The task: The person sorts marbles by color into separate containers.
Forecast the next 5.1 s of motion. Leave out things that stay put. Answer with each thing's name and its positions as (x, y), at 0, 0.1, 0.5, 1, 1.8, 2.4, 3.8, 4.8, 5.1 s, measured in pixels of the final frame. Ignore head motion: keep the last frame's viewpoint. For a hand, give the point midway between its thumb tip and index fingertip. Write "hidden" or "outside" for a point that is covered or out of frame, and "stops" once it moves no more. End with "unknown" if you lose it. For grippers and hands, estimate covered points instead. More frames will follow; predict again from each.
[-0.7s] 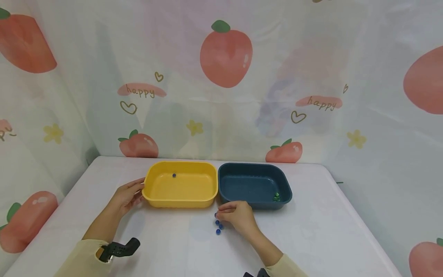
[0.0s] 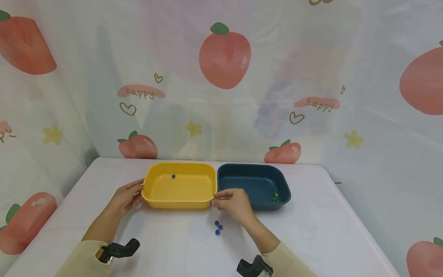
blue glass marble: (213, 203) (211, 200) (207, 194) (204, 192) (170, 176) stops
right hand: (221, 199) (220, 197) (218, 191) (214, 189) (219, 199) (228, 211) (228, 224) stops

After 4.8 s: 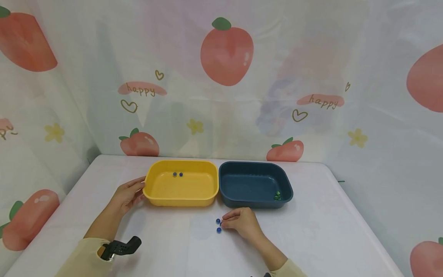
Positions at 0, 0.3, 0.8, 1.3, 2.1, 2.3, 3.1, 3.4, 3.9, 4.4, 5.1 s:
blue glass marble: (221, 225) (222, 223) (221, 218) (217, 209) (212, 195) (212, 193) (172, 174) stops
right hand: (230, 222) (230, 221) (230, 215) (226, 205) (221, 191) (221, 189) (219, 190) (219, 193) (224, 200) (229, 210) (228, 215)

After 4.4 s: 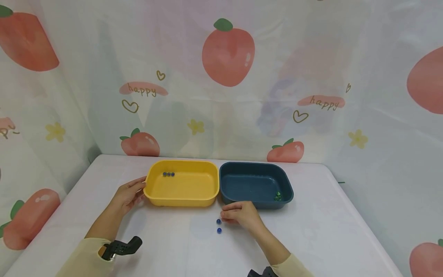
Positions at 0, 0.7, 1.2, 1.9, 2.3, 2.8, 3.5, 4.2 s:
blue glass marble: (219, 222) (219, 222) (218, 221) (218, 221) (219, 221) (220, 220) (218, 214) (215, 204)
right hand: (229, 210) (229, 215) (227, 218) (227, 218) (227, 218) (228, 217) (226, 210) (223, 198)

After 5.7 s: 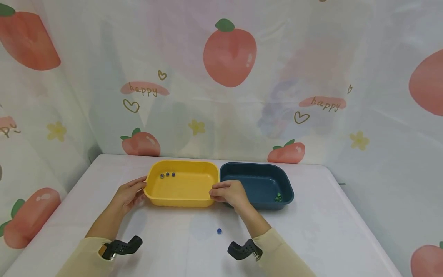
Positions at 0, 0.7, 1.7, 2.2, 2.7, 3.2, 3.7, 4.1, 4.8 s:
blue glass marble: (210, 192) (154, 194) stops
blue glass marble: (219, 231) (219, 231) (219, 231) (219, 231) (218, 231) (218, 231) (218, 231) (219, 230) (218, 221)
right hand: (219, 189) (221, 199) (231, 218) (228, 223) (226, 226) (226, 227) (226, 227) (227, 225) (226, 216)

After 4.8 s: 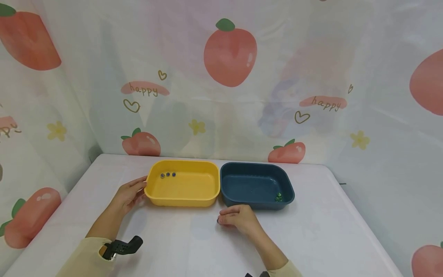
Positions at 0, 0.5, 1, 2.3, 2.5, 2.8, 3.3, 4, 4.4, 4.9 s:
blue glass marble: (219, 221) (218, 212) (217, 200) (208, 197) hidden hidden hidden hidden hidden hidden
left hand: (156, 180) (156, 180) (156, 181) (156, 180) (156, 180) (156, 180) (156, 180) (155, 180) (153, 178) (169, 169)
right hand: (227, 216) (226, 206) (226, 196) (223, 186) (223, 186) (224, 186) (225, 186) (238, 181) (251, 179) (253, 179)

